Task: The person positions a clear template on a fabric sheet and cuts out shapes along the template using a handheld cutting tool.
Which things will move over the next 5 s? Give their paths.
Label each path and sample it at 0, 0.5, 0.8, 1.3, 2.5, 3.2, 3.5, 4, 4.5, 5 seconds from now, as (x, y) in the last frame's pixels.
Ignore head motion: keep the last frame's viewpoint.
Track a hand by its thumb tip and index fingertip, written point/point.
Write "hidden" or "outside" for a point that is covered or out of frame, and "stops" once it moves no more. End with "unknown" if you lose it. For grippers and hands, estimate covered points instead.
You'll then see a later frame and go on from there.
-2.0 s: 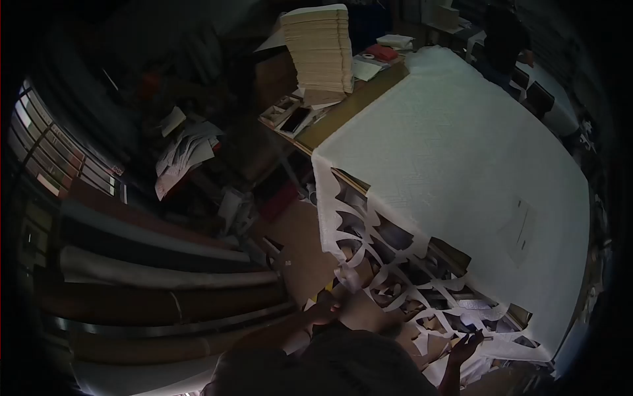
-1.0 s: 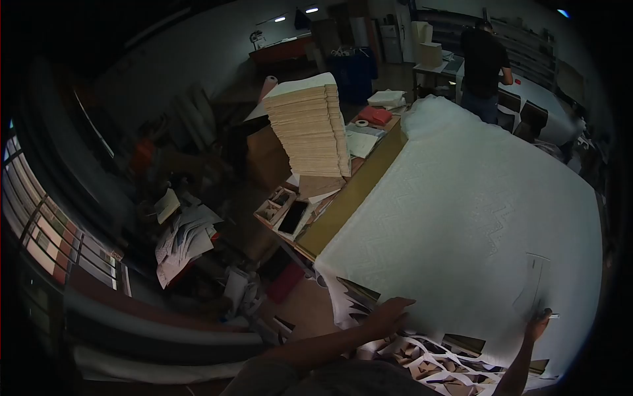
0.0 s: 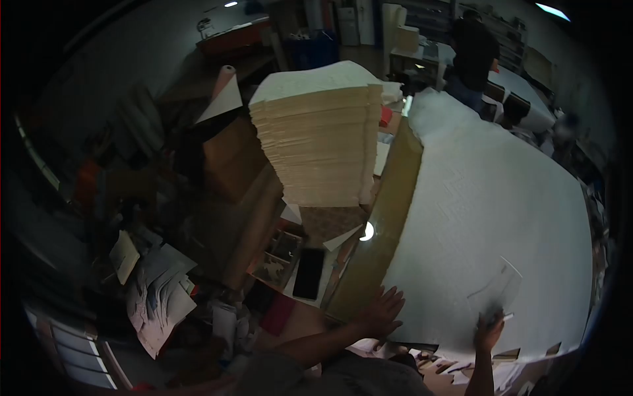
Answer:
clear plastic template: (497, 293) (451, 282) (453, 286) (429, 288) (439, 282) stops
handheld cutting knife: (504, 318) (469, 307) (463, 313) (447, 316) (462, 319) stops
left hand: (399, 323)/(403, 301) (401, 325)/(408, 303) (392, 349)/(404, 333) (406, 300)/(414, 282) (422, 276)/(428, 259) (423, 292)/(430, 260) (425, 291)/(433, 261) stops
right hand: (481, 321)/(498, 311) (441, 320)/(456, 309) (436, 331)/(454, 315) (423, 338)/(436, 321) (439, 330)/(452, 319) stops

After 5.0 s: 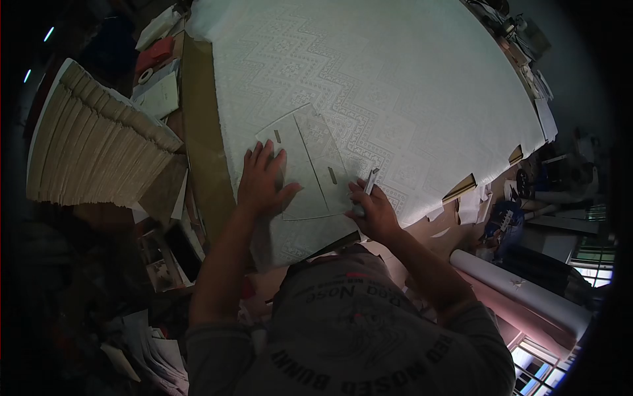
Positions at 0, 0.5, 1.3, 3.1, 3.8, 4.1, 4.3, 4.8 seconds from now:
left hand: (297, 188)/(282, 152) (299, 189)/(283, 151) (298, 188)/(284, 150) (297, 187)/(283, 150) (297, 186)/(283, 150) (295, 180)/(283, 150) (308, 177)/(296, 149) (325, 200)/(315, 139)

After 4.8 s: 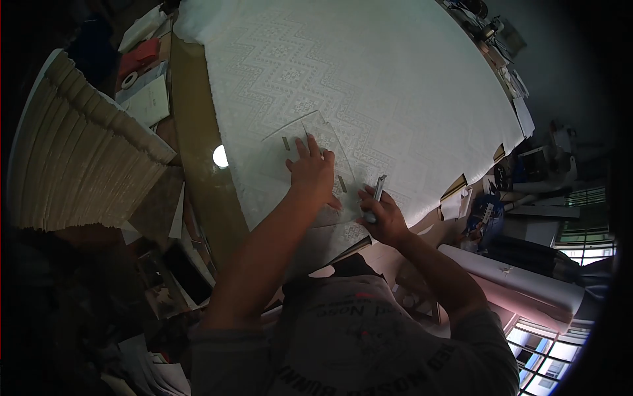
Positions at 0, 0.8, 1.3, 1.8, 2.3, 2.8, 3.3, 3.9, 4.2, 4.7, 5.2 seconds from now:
handheld cutting knife: (377, 195) (393, 211) (390, 219) (385, 215) (386, 210) (380, 214) (318, 232) (365, 237) (381, 226) (373, 199) (383, 219)
right hand: (359, 222)/(365, 206) (386, 240)/(384, 225) (389, 224)/(385, 217) (383, 223)/(382, 215) (385, 217)/(382, 210) (380, 220)/(377, 214) (319, 238)/(316, 233) (371, 257)/(366, 249) (371, 235)/(372, 228) (355, 222)/(364, 205) (371, 235)/(374, 225)

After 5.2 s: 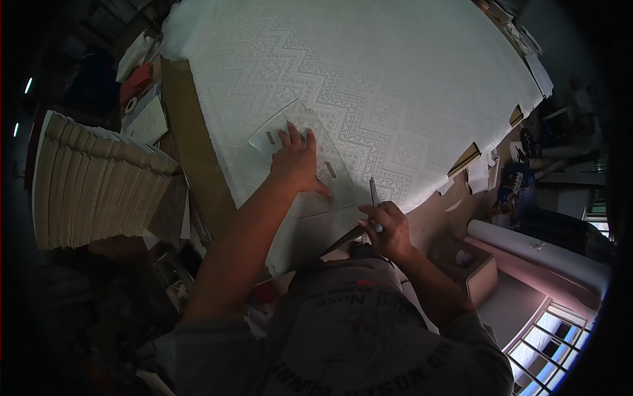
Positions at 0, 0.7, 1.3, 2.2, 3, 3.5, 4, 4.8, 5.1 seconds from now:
handheld cutting knife: (375, 203) (373, 209) (367, 209) (374, 177) (372, 176) (373, 186) (370, 195) (326, 112) (322, 93)
right hand: (364, 221)/(365, 210) (368, 209)/(374, 204) (360, 210)/(366, 207) (372, 185)/(372, 178) (370, 183)/(369, 177) (367, 185)/(372, 181) (361, 192)/(369, 188) (321, 112)/(326, 107) (323, 100)/(321, 95)

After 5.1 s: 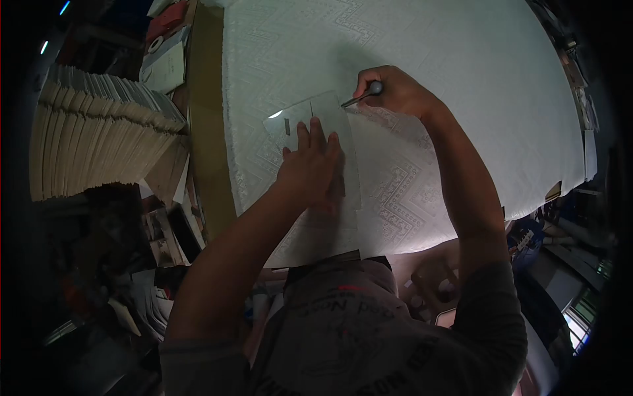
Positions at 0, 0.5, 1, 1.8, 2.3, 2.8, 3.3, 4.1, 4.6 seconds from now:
handheld cutting knife: (362, 96) (363, 100) (364, 113) (350, 103) (351, 94) (307, 83) (271, 105) (242, 112) (262, 150)
left hand: (328, 210)/(330, 135) (327, 208)/(331, 135) (327, 209)/(330, 136) (329, 211)/(333, 134) (326, 210)/(332, 137) (326, 204)/(329, 135) (326, 192)/(328, 135) (336, 165)/(333, 140) (338, 162)/(333, 141)
right hand: (361, 105)/(360, 98) (363, 109)/(362, 103) (357, 114)/(362, 109) (342, 101)/(350, 99) (344, 96)/(350, 92) (308, 94)/(305, 86) (273, 112)/(270, 105) (254, 114)/(246, 114) (276, 152)/(268, 152)

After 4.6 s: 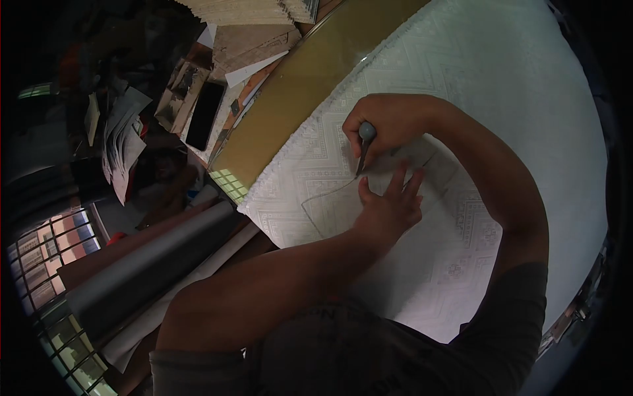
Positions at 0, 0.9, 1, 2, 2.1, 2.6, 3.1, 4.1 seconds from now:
clear plastic template: (386, 204) (386, 204) (386, 204) (433, 277) (436, 284) (435, 278) (434, 272) (433, 263)
handheld cutting knife: (364, 148) (462, 233) (456, 274) (417, 312) (420, 319) (430, 321) (435, 320) (443, 325)
white curved fabric cutout: hidden hidden hidden (394, 238) (394, 238) (377, 207) (309, 135) (304, 146)
left hand: (398, 217)/(412, 197) (399, 223)/(416, 190) (386, 234)/(417, 195) (358, 275)/(381, 242) (352, 256)/(365, 215) (375, 205)/(361, 168) (290, 129)/(290, 96) (411, 280)/(437, 266)
right hand: (373, 167)/(366, 156) (458, 234)/(461, 223) (452, 274)/(457, 268) (387, 301)/(403, 305) (391, 308)/(407, 313) (410, 306)/(431, 314) (422, 307)/(439, 312) (426, 323)/(438, 322)

